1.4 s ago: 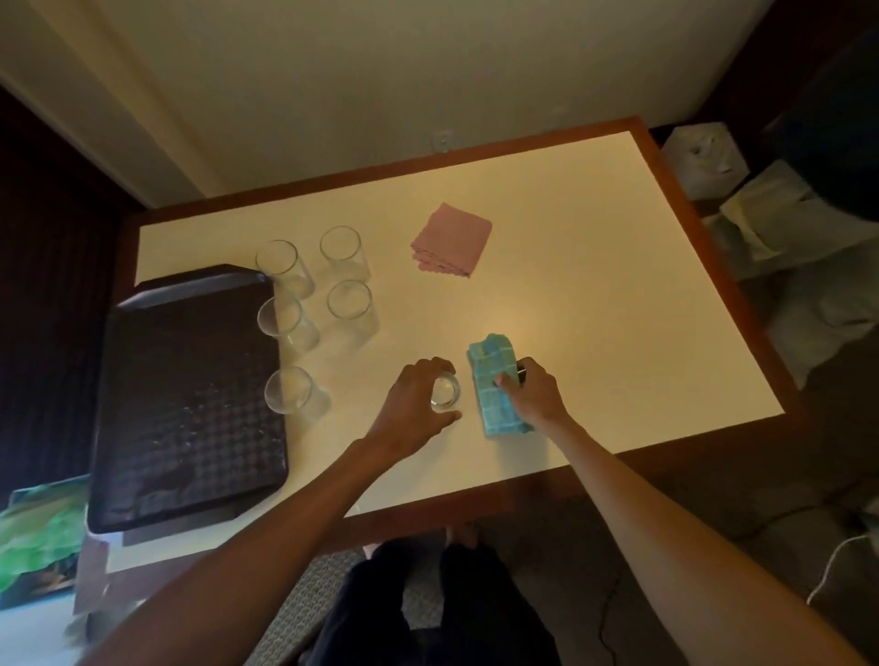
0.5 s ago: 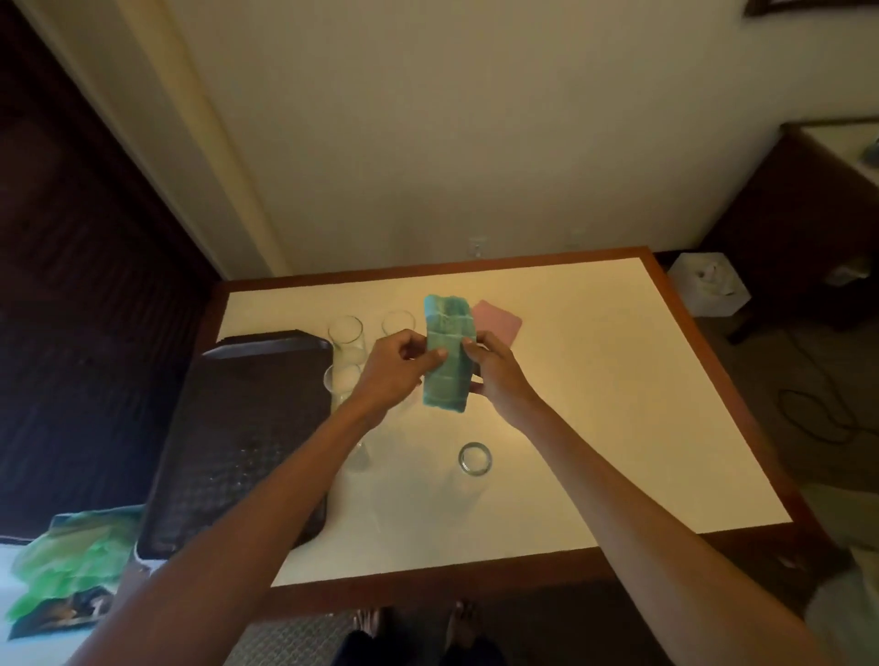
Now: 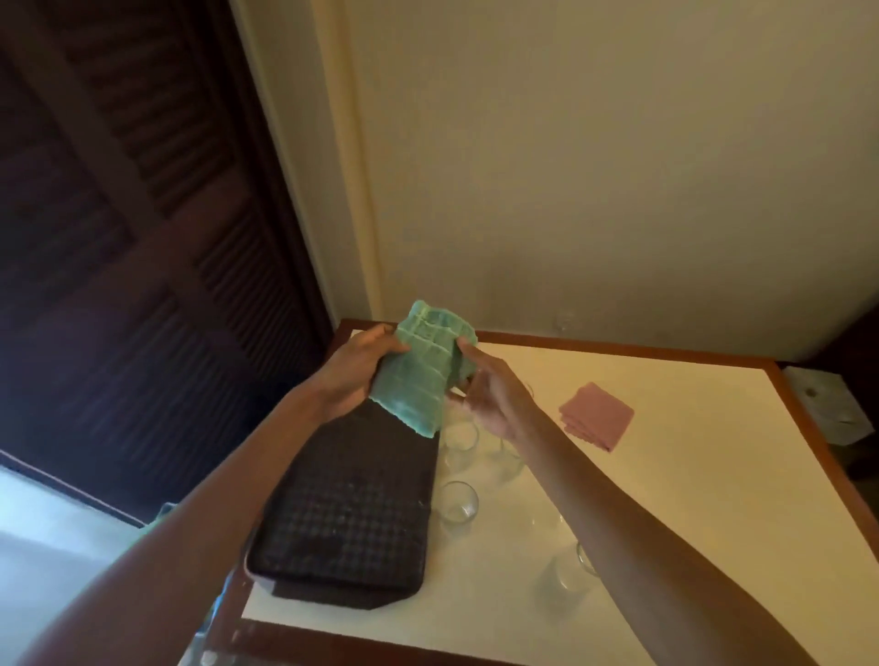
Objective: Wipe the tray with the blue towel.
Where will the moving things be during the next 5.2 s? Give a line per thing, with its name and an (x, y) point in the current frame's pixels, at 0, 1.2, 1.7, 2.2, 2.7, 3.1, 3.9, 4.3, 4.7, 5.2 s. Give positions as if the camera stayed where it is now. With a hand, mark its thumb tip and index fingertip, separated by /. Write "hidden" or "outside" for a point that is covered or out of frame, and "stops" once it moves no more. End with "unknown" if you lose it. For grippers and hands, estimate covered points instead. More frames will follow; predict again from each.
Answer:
blue-green checked towel: (423, 367) (345, 418) (339, 408) (370, 442) (400, 416) (404, 440) (398, 440) (390, 492) (391, 490) (381, 540)
left hand: (406, 347)/(415, 343) (356, 431)/(355, 406) (348, 413)/(338, 395) (377, 455)/(384, 428) (414, 427)/(414, 404) (413, 455)/(424, 429) (411, 453)/(416, 423) (403, 511)/(412, 477) (404, 512)/(412, 475) (391, 559)/(410, 526)
right hand: (452, 348)/(443, 346) (381, 370)/(388, 363) (388, 381)/(391, 376) (392, 382)/(391, 379) (391, 381)/(390, 378) (389, 383)/(389, 380) (387, 384)/(387, 382) (375, 423)/(381, 380) (374, 432)/(375, 397) (374, 434)/(374, 399)

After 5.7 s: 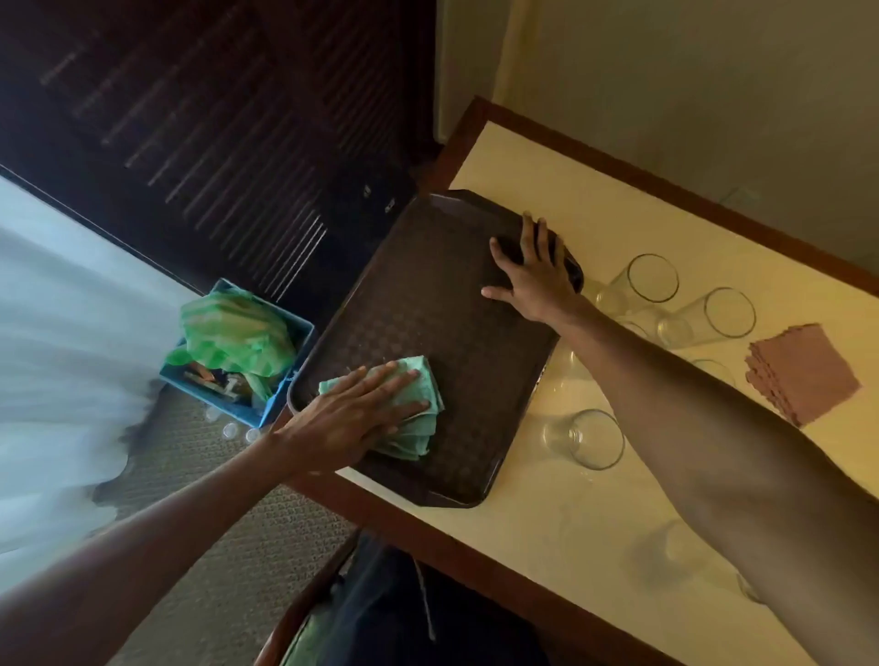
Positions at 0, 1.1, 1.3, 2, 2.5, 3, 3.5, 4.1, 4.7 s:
blue-green checked towel: (391, 406) (424, 246) (408, 270) (397, 324) (390, 381) (406, 388) (379, 387) (427, 282) (397, 355)
left hand: (394, 425)/(425, 398) (446, 259)/(439, 223) (432, 286)/(414, 250) (419, 344)/(421, 303) (418, 407)/(425, 362) (444, 420)/(438, 371) (380, 405)/(381, 356) (433, 300)/(430, 260) (403, 388)/(404, 342)
right hand: (484, 287)/(496, 240) (488, 296)/(494, 246) (490, 298)/(493, 245) (445, 405)/(468, 299) (448, 404)/(468, 301) (452, 399)/(467, 301) (449, 407)/(467, 303) stops

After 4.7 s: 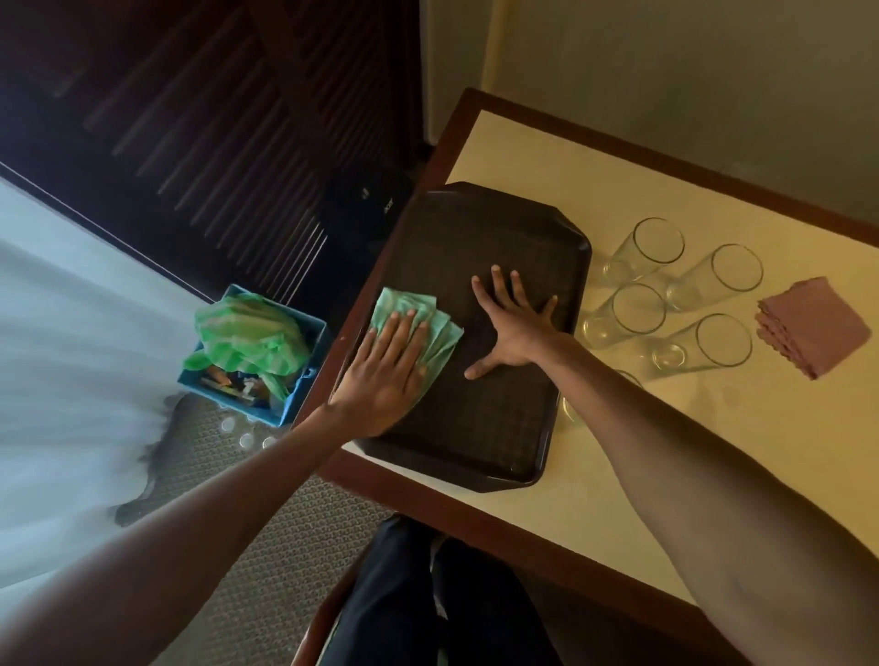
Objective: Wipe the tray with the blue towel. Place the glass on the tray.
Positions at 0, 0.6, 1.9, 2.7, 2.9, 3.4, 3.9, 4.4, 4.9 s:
blue-green checked towel: (412, 336) (426, 287) (449, 408) (743, 234) (841, 310) (802, 427) (794, 430) (802, 435) (802, 435)
clear drinking glass: (787, 513) (787, 513) (787, 513) (787, 513) (787, 513) (787, 513) (787, 513) (784, 458) (511, 192)
left hand: (421, 368)/(418, 324) (437, 316)/(435, 276) (405, 412)/(401, 403) (795, 173)/(784, 145) outside (827, 419)/(814, 375) (870, 574)/(838, 497) (813, 520)/(803, 451) (537, 202)/(520, 150)
right hand: (466, 382)/(477, 280) (478, 355)/(478, 281) (463, 375)/(458, 364) outside/(876, 213) outside outside (844, 469)/(851, 457) (820, 428)/(827, 430) (598, 194)/(584, 200)

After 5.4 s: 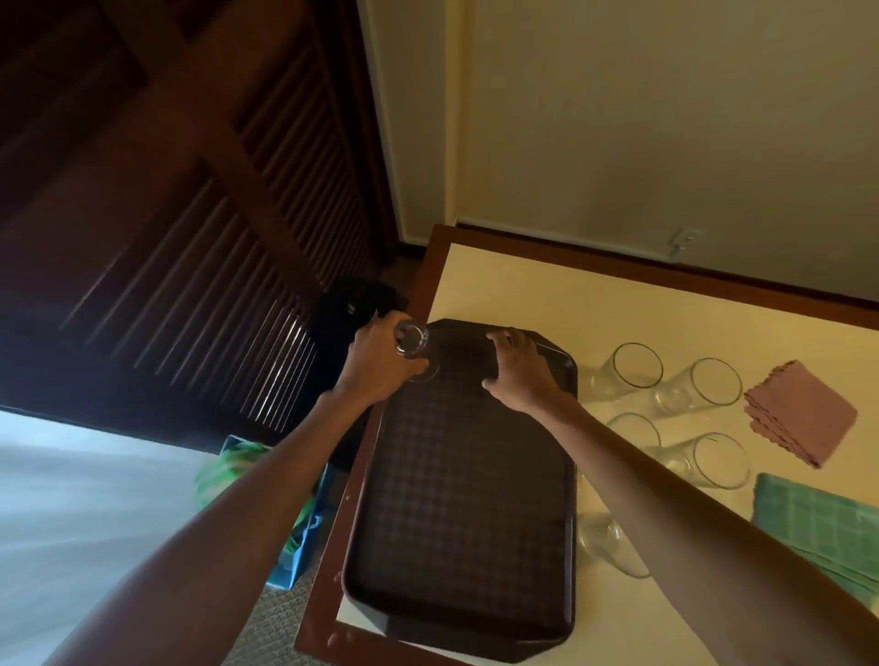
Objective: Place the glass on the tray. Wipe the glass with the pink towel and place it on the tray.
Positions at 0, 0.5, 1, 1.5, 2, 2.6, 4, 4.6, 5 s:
clear drinking glass: (415, 350) (417, 350) (418, 352) (426, 333) (433, 341) stops
clear drinking glass: (699, 387) (699, 387) (699, 387) (699, 387) (699, 387) hidden (817, 327) outside outside
pink towel: (801, 412) (801, 412) (801, 412) (801, 412) (801, 412) (801, 412) outside outside outside
left hand: (426, 365)/(413, 325) (427, 365)/(416, 321) (389, 408)/(380, 410) (428, 360)/(402, 316) (452, 356)/(435, 312) (659, 315)/(657, 283) (860, 334)/(807, 271) outside outside
right hand: (483, 380)/(490, 334) (486, 376)/(497, 331) (497, 368)/(500, 330) (497, 364)/(509, 318) (480, 393)/(509, 320) (697, 357)/(690, 356) outside outside outside

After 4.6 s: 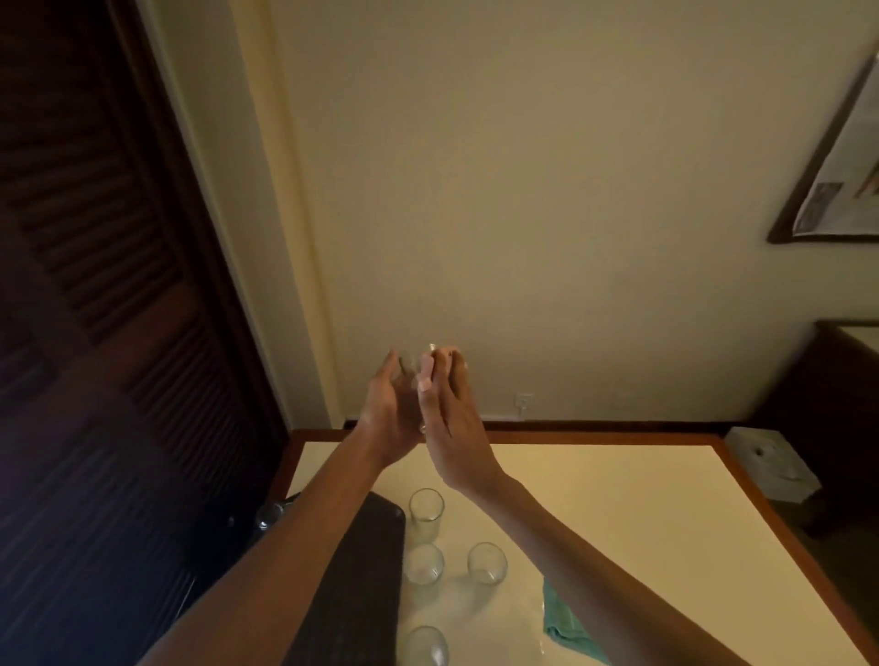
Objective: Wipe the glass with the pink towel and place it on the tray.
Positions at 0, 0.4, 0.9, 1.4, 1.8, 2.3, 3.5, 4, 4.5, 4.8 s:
clear drinking glass: (419, 387) (411, 373) (428, 346) (452, 345) (453, 348) (466, 363) (475, 353) (462, 353) (453, 337) (463, 350)
pink towel: (431, 373) (421, 347) (432, 333) (462, 338) (467, 394) (477, 379) (482, 363) (476, 302) (459, 317) (472, 386)
left hand: (392, 352)/(446, 365) (403, 340)/(448, 348) (406, 310)/(446, 329) (432, 293)/(456, 321) (445, 293)/(468, 323) (440, 314)/(477, 338) (451, 299)/(482, 326) (437, 313)/(474, 327) (426, 299)/(460, 319) (440, 298)/(473, 322)
right hand: (422, 383)/(426, 352) (404, 355)/(434, 316) (415, 339)/(443, 303) (450, 340)/(449, 332) (475, 316)/(438, 356) (493, 312)/(454, 351) (501, 292)/(460, 338) (475, 296)/(460, 301) (447, 323)/(459, 303) (489, 303)/(444, 344)

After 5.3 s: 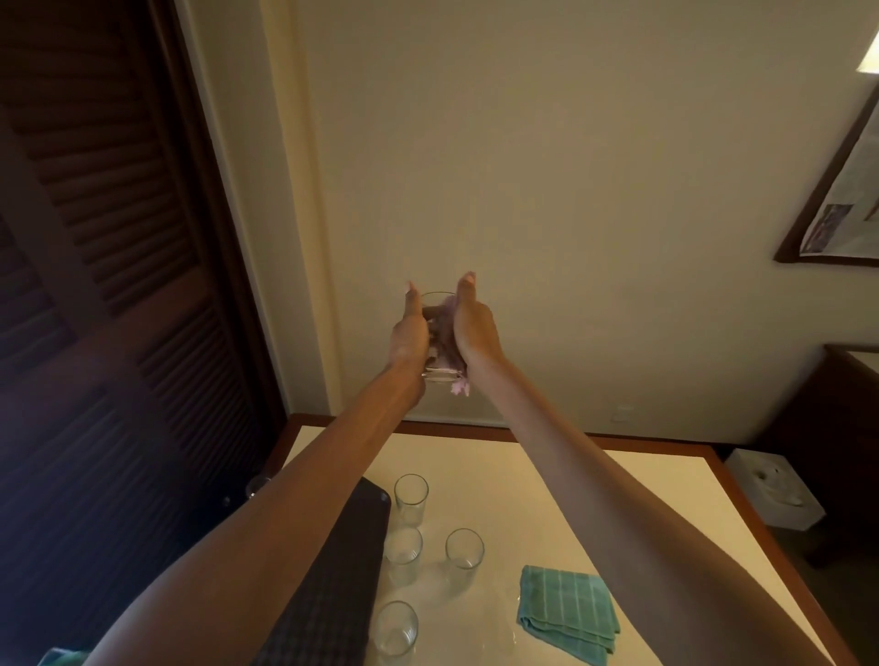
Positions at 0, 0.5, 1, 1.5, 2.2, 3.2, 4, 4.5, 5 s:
clear drinking glass: (441, 336) (437, 339) (430, 324) (404, 312) (383, 304) (403, 338) (428, 339) (443, 353) (425, 350)
pink towel: (456, 353) (452, 288) (441, 306) (408, 379) (371, 382) (418, 392) (447, 390) (465, 399) (432, 386)
left hand: (414, 287)/(457, 315) (412, 299)/(453, 318) (406, 283)/(432, 304) (382, 259)/(402, 295) (365, 259)/(383, 288) (394, 296)/(384, 315) (413, 294)/(409, 317) (425, 315)/(424, 334) (403, 313)/(405, 337)
right hand: (469, 276)/(428, 319) (443, 283)/(446, 292) (428, 303)/(435, 299) (414, 299)/(392, 320) (388, 314)/(375, 328) (432, 331)/(414, 345) (454, 332)/(438, 346) (462, 348)/(450, 362) (462, 327)/(432, 348)

